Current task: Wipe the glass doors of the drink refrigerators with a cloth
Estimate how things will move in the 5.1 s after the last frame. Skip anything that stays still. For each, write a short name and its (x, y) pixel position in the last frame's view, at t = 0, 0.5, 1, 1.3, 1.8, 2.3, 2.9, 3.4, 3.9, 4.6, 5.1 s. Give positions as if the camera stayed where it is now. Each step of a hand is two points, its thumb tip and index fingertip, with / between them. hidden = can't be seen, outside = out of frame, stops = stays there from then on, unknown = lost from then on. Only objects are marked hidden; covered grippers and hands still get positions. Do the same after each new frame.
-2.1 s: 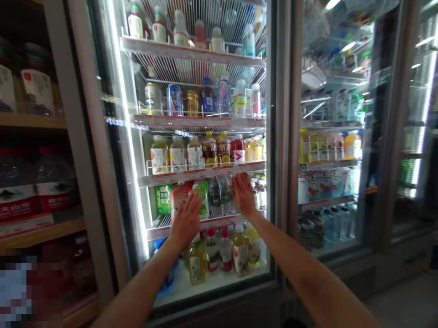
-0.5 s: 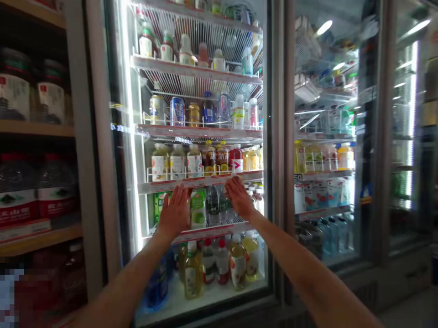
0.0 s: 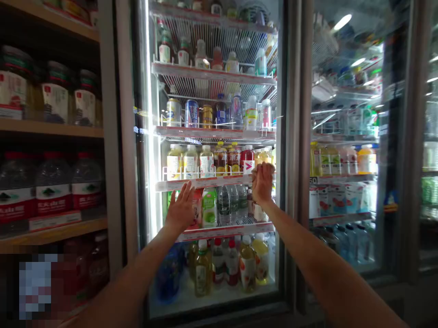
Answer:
small beige cleaning cloth: (264, 169) (244, 172) (220, 176) (218, 173) (211, 167) (164, 167) (155, 160) (149, 152) (164, 133) (222, 147) (234, 123)
left hand: (191, 203)/(194, 188) (189, 210)/(192, 192) (181, 209)/(181, 190) (180, 210)/(181, 191) (218, 188)/(216, 171) (171, 168)/(168, 161) (165, 167)/(154, 153) (161, 162)/(152, 147) (174, 143)/(167, 129) (218, 154)/(224, 144) (239, 136)/(242, 125)
right hand: (250, 179)/(251, 166) (235, 183)/(235, 170) (222, 184)/(216, 173) (218, 181)/(213, 167) (219, 177)/(220, 160) (242, 169)/(243, 156) (243, 171)/(243, 157) (242, 171)/(240, 159) (253, 153)/(255, 140) (256, 154)/(258, 140) (275, 154)/(279, 139)

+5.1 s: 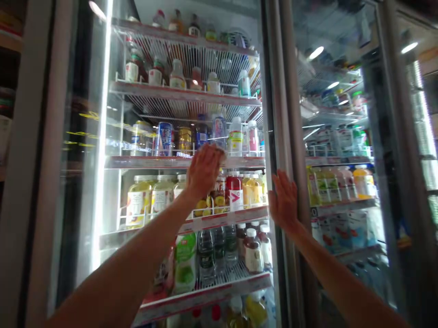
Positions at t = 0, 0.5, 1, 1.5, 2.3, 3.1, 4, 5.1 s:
small beige cleaning cloth: (216, 153) (265, 165) (258, 204) (218, 189) (138, 174) (84, 206) (147, 215) (158, 202)
left hand: (222, 170)/(226, 155) (263, 180)/(271, 169) (252, 211)/(264, 202) (216, 204)/(225, 190) (162, 193)/(156, 174) (117, 219)/(101, 201) (141, 225)/(145, 208) (154, 216)/(163, 200)
right hand: (270, 192)/(273, 174) (294, 189)/(298, 169) (279, 186)/(283, 168) (253, 195)/(253, 179) (232, 196)/(230, 179) (221, 207)/(216, 191) (224, 210)/(219, 194) (229, 209)/(225, 193)

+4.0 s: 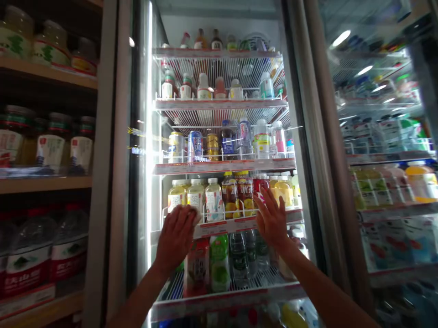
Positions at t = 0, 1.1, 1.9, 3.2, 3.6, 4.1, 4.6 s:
small beige cleaning cloth: (190, 214) (198, 203) (189, 163) (303, 191) (302, 209) (283, 202) (266, 254)
left hand: (185, 223)/(190, 208) (195, 215)/(203, 201) (202, 180)/(199, 162) (298, 196)/(308, 189) (298, 223)/(311, 211) (282, 222)/(293, 209) (252, 259)/(270, 250)
right hand: (258, 211)/(252, 196) (263, 210)/(258, 194) (272, 196)/(269, 179) (324, 196)/(322, 177) (326, 199)/(324, 179) (313, 206)/(309, 187) (291, 222)/(284, 203)

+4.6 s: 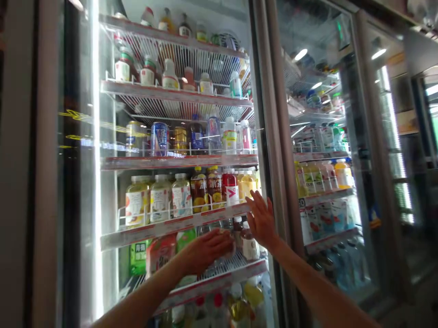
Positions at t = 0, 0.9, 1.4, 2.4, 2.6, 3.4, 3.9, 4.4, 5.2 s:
small beige cleaning cloth: (228, 243) (138, 262) (206, 258) (250, 218) (263, 242) (252, 243) (217, 222) (205, 255) (135, 232)
left hand: (215, 249)/(232, 239) (133, 291)/(148, 274) (198, 273)/(211, 258) (247, 240)/(256, 226) (257, 251)/(269, 241) (246, 256)/(258, 245) (211, 245)/(223, 230) (193, 261)/(208, 248) (138, 254)/(148, 236)
right hand: (250, 212)/(245, 196) (211, 244)/(202, 229) (234, 252)/(225, 235) (277, 247)/(269, 229) (281, 245)/(275, 226) (277, 236)/(272, 219) (250, 239)/(244, 222) (233, 239)/(225, 221) (226, 246)/(218, 229)

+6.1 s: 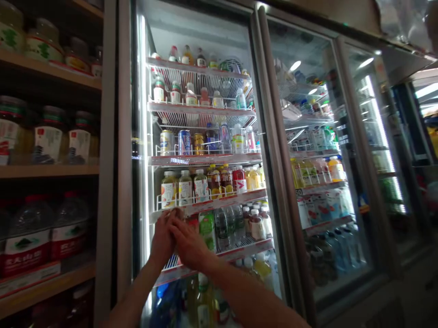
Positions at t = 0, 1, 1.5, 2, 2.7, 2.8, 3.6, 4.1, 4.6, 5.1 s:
small beige cleaning cloth: (172, 216) (226, 201) (197, 234) (201, 224) (208, 228) (212, 235) (270, 203) (255, 193) (174, 226) (145, 282)
right hand: (174, 244)/(168, 227) (229, 210)/(223, 201) (208, 234)/(206, 223) (203, 250)/(199, 231) (207, 254)/(206, 228) (212, 244)/(209, 224) (260, 214)/(262, 201) (248, 209)/(249, 194) (190, 231)/(175, 221) (156, 277)/(138, 272)

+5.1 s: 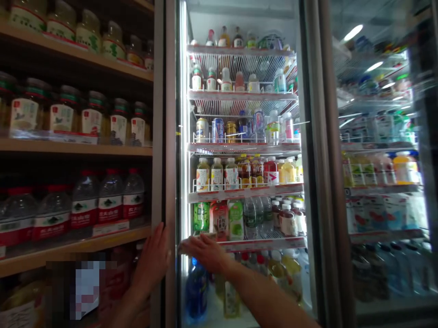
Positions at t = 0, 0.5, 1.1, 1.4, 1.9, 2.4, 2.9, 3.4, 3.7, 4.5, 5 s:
small beige cleaning cloth: (185, 247) (223, 189) (259, 195) (270, 200) (304, 218) (255, 207) (232, 198) (214, 237) (213, 223) (246, 203) (284, 178)
left hand: (165, 248)/(167, 226) (193, 227)/(195, 208) (203, 214)/(201, 199) (217, 218)/(221, 202) (229, 226)/(233, 210) (214, 233)/(221, 216) (203, 233)/(209, 215) (196, 235)/(202, 216) (190, 233)/(196, 214) (210, 216)/(214, 199) (212, 209)/(216, 195)
right hand: (194, 245)/(180, 237) (229, 208)/(220, 197) (273, 204)/(263, 191) (280, 212)/(273, 200) (307, 225)/(304, 208) (261, 221)/(250, 207) (238, 220)/(228, 208) (222, 236)/(210, 228) (223, 228)/(211, 220) (258, 206)/(247, 198) (288, 196)/(281, 183)

